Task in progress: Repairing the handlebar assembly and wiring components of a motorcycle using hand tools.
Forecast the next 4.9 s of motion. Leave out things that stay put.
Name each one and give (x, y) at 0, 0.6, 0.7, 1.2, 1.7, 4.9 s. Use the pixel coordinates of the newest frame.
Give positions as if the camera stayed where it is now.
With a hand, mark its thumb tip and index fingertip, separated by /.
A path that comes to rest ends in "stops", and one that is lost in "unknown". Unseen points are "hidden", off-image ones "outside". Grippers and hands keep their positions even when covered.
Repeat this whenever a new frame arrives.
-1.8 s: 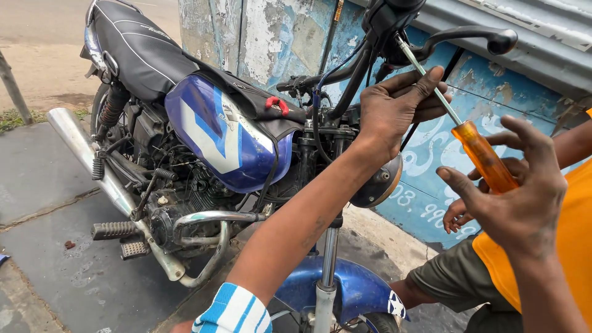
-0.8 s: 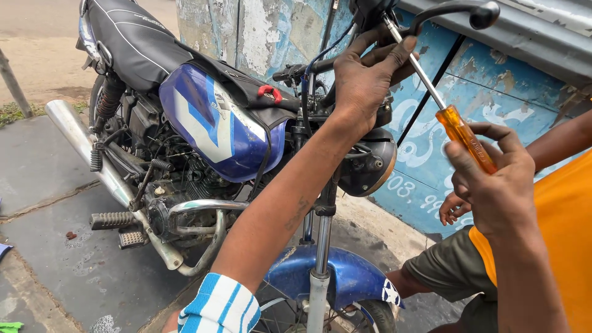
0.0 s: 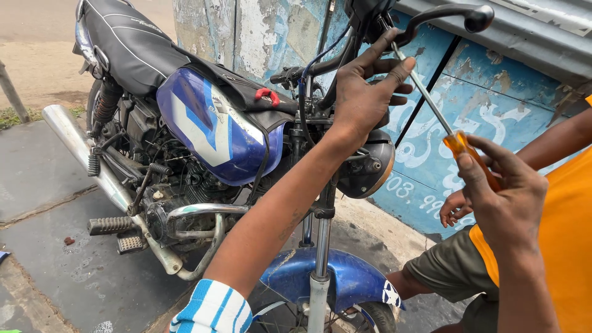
orange-handled screwdriver: (448, 130) (454, 103) (453, 104) (459, 155) (434, 114) (384, 215)
left hand: (408, 59)/(397, 35) (398, 23)/(415, 21) (398, 24)/(414, 18) (378, 42)/(384, 47) (392, 55)/(392, 44) unknown
right hand: (462, 158)/(471, 140) (459, 132)/(476, 115) (459, 133)/(475, 115) (476, 176)/(484, 158) (459, 139)/(447, 131) (394, 233)/(405, 222)

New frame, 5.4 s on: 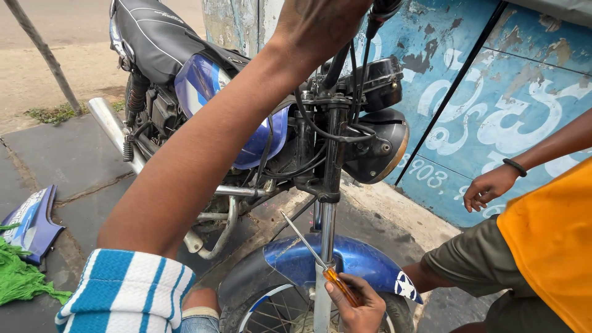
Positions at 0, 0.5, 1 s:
orange-handled screwdriver: (324, 265) (318, 274) (421, 292)
right hand: (331, 284)/(341, 276) (323, 297)/(333, 283) (348, 289)/(368, 270)

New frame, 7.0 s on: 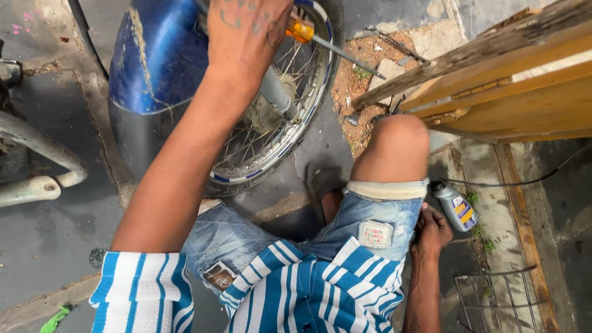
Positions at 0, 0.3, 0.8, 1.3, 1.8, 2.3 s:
orange-handled screwdriver: (316, 39) (299, 31) (301, 36) (243, 80) (155, 182) (149, 186)
left hand: outside/(274, 1) outside outside (242, 39)/(232, 28) (219, 140)/(228, 140) (214, 152)/(221, 150)
right hand: (423, 207)/(424, 207) (355, 171)/(354, 166) (353, 178)/(352, 175) (359, 173)/(360, 170) (260, 137)/(259, 129) (233, 185)/(228, 167)

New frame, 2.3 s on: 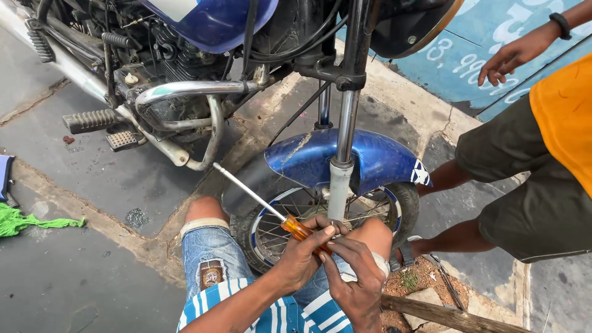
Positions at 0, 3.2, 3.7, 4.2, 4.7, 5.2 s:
orange-handled screwdriver: (279, 216) hidden hidden (374, 58) outside outside

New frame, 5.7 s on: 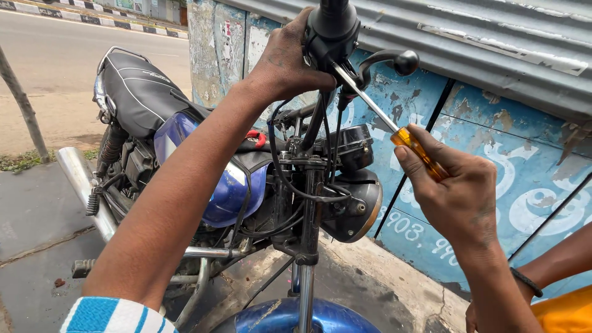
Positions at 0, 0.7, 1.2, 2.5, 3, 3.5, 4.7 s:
orange-handled screwdriver: (393, 128) (424, 190) (278, 325) (305, 328) outside outside (396, 123)
small metal screw: hidden hidden (261, 330) outside outside hidden hidden
left hand: (333, 82)/(326, 19) (252, 195)/(278, 201) (224, 298)/(271, 279) (238, 303)/(280, 283) (249, 309)/(289, 280) (272, 324)/(309, 288) (343, 56)/outside
right hand: (406, 152)/(406, 133) (424, 220)/(431, 194) outside/(274, 315) outside/(307, 330) outside outside (402, 145)/(406, 124)

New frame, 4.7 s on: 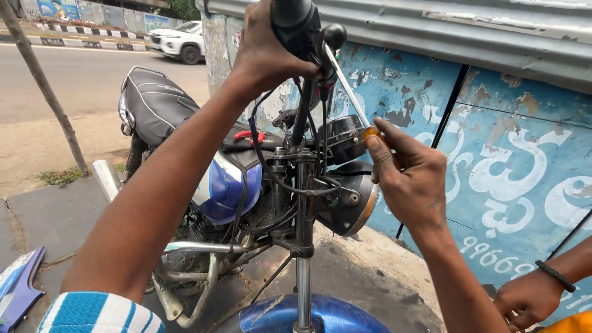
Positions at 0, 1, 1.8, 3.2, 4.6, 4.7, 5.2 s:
orange-handled screwdriver: (364, 123) (370, 114) (399, 104) (418, 117) (423, 96) (421, 99) (400, 101)
left hand: (315, 64)/(291, 4) (320, 47)/(291, 22) (321, 56)/(298, 13) (321, 61)/(304, 10) (319, 53)/(310, 52) (319, 54)/(311, 55) (318, 56)/(305, 50)
right hand: (370, 144)/(376, 123) (392, 121)/(378, 125) (390, 121)/(411, 113) (440, 128)/(444, 123) (431, 123)/(448, 109) (428, 120)/(449, 105) (408, 115)/(429, 95)

